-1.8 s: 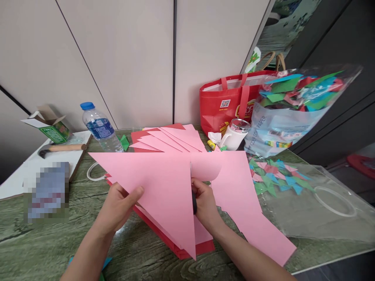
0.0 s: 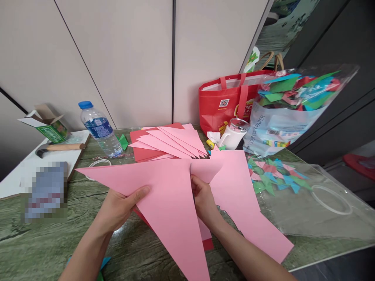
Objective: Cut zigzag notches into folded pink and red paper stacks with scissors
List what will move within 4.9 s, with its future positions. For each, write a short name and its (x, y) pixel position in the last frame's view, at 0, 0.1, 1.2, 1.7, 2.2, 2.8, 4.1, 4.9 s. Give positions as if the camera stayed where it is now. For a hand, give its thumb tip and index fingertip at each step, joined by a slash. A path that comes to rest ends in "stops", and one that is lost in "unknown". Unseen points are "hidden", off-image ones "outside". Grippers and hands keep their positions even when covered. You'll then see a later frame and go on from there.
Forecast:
black-handled scissors: (191, 172) (191, 172) (195, 187) (190, 189) (203, 132) (208, 175) (110, 280) outside
pointed pink paper sheet: (163, 194) (163, 194) (164, 196) (145, 173) (173, 133) (174, 137) stops
pointed pink paper sheet: (204, 230) (204, 230) (204, 230) (204, 230) (204, 230) (170, 202) (166, 197) (168, 196)
pink paper offcut strip: hidden hidden (206, 172) (206, 172) (206, 172) (196, 176) hidden hidden
left hand: (149, 187)/(148, 178) (149, 187)/(149, 178) (150, 189)/(151, 181) (136, 172)/(134, 167) (151, 219)/(154, 179) (152, 226)/(159, 192) (143, 202)/(156, 199) (150, 197)/(155, 197)
right hand: (178, 196)/(180, 186) (178, 196)/(180, 186) (181, 193)/(183, 186) (177, 190)/(179, 182) (196, 129)/(199, 129) (202, 176)/(206, 171) outside outside

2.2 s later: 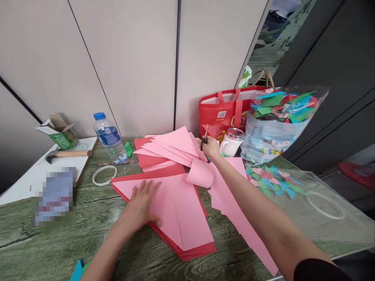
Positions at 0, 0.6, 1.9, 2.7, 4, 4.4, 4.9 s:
black-handled scissors: (204, 140) (210, 180) (120, 279) outside (212, 184) (203, 172) (203, 174)
pointed pink paper sheet: (174, 205) (175, 204) (172, 196) (174, 194) (162, 186) (164, 177) (160, 161)
left hand: (156, 223)/(159, 184) (157, 229)/(163, 197) (149, 206)/(161, 204) (155, 202)/(160, 202) (134, 182)/(146, 177) (134, 166)/(130, 158) (162, 181)/(162, 178)
right hand: (197, 138)/(201, 137) (204, 181)/(207, 176) outside outside (205, 190)/(206, 186) (190, 174)/(199, 171) (191, 176)/(198, 172)

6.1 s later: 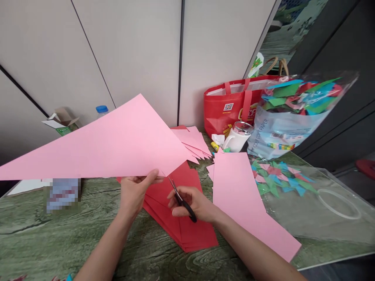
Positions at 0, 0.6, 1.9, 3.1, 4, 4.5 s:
pointed pink paper sheet: (126, 144) (133, 141) (133, 142) (135, 148) (141, 149) (142, 149)
left hand: (159, 172)/(157, 172) (168, 179)/(170, 190) (167, 181)/(168, 186) (167, 181)/(168, 185) (171, 184)/(173, 190) (171, 184)/(172, 191)

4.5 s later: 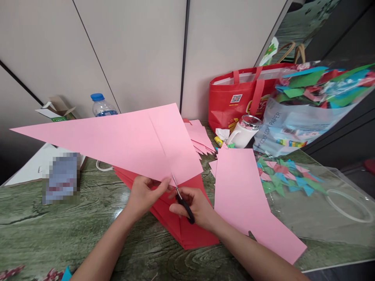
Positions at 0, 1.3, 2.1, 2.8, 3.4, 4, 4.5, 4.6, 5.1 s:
pointed pink paper sheet: (139, 142) (144, 144) (158, 157) (159, 158) (161, 158) (147, 153) (152, 154) (155, 155) (163, 159)
left hand: (171, 180)/(172, 187) (174, 182)/(175, 190) (165, 176)/(163, 169) (168, 180)/(168, 180) (169, 181)/(169, 183) (159, 174)/(156, 171) (164, 180)/(163, 179) (168, 183)/(166, 183) (175, 188)/(173, 192)
right hand: (168, 213)/(170, 201) (169, 212)/(173, 199) (168, 219)/(171, 197) (170, 212)/(170, 197) (170, 210)/(172, 197) (174, 220)/(177, 206) (174, 219)/(168, 178) (173, 217)/(167, 182) (170, 211)/(173, 202)

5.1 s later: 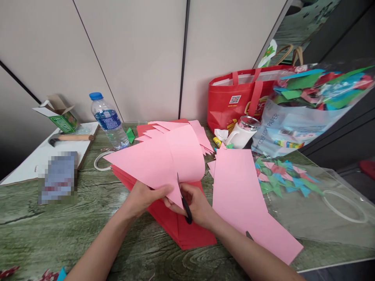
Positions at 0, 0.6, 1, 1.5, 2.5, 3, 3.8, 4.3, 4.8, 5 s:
left hand: (173, 188)/(171, 193) (173, 189)/(172, 197) stops
right hand: (168, 211)/(171, 202) (167, 210)/(173, 202) (167, 209)/(172, 202) (168, 207)/(172, 202) (169, 206)/(170, 192) (169, 208)/(171, 195) (170, 204)/(172, 195) (172, 200)/(173, 185) (172, 200)/(174, 189) (172, 200)/(174, 190)

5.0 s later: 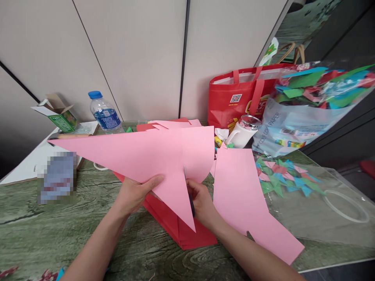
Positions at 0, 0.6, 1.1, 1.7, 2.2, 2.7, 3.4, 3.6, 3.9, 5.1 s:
black-handled scissors: (190, 198) (190, 198) (193, 194) (194, 195) (194, 194) (195, 197) (195, 175) (195, 178) (197, 187) (198, 186)
pointed pink paper sheet: (157, 159) (158, 160) (162, 165) (161, 166) (161, 166) (163, 169) (166, 172) (166, 172) (166, 173) (168, 180)
left hand: (162, 175)/(155, 157) (163, 176)/(158, 159) (167, 180)/(163, 166) (167, 181)/(165, 168) (167, 180)/(165, 167) (158, 174)/(156, 161) (162, 176)/(161, 164) stops
right hand: (172, 200)/(175, 190) (172, 199)/(177, 193) (176, 195)/(178, 182) (177, 195)/(179, 185) (178, 192)/(179, 186) (178, 194)/(180, 185) (180, 191)/(184, 182) (180, 190)/(183, 182) (181, 189)/(184, 183) (183, 188)/(185, 179)

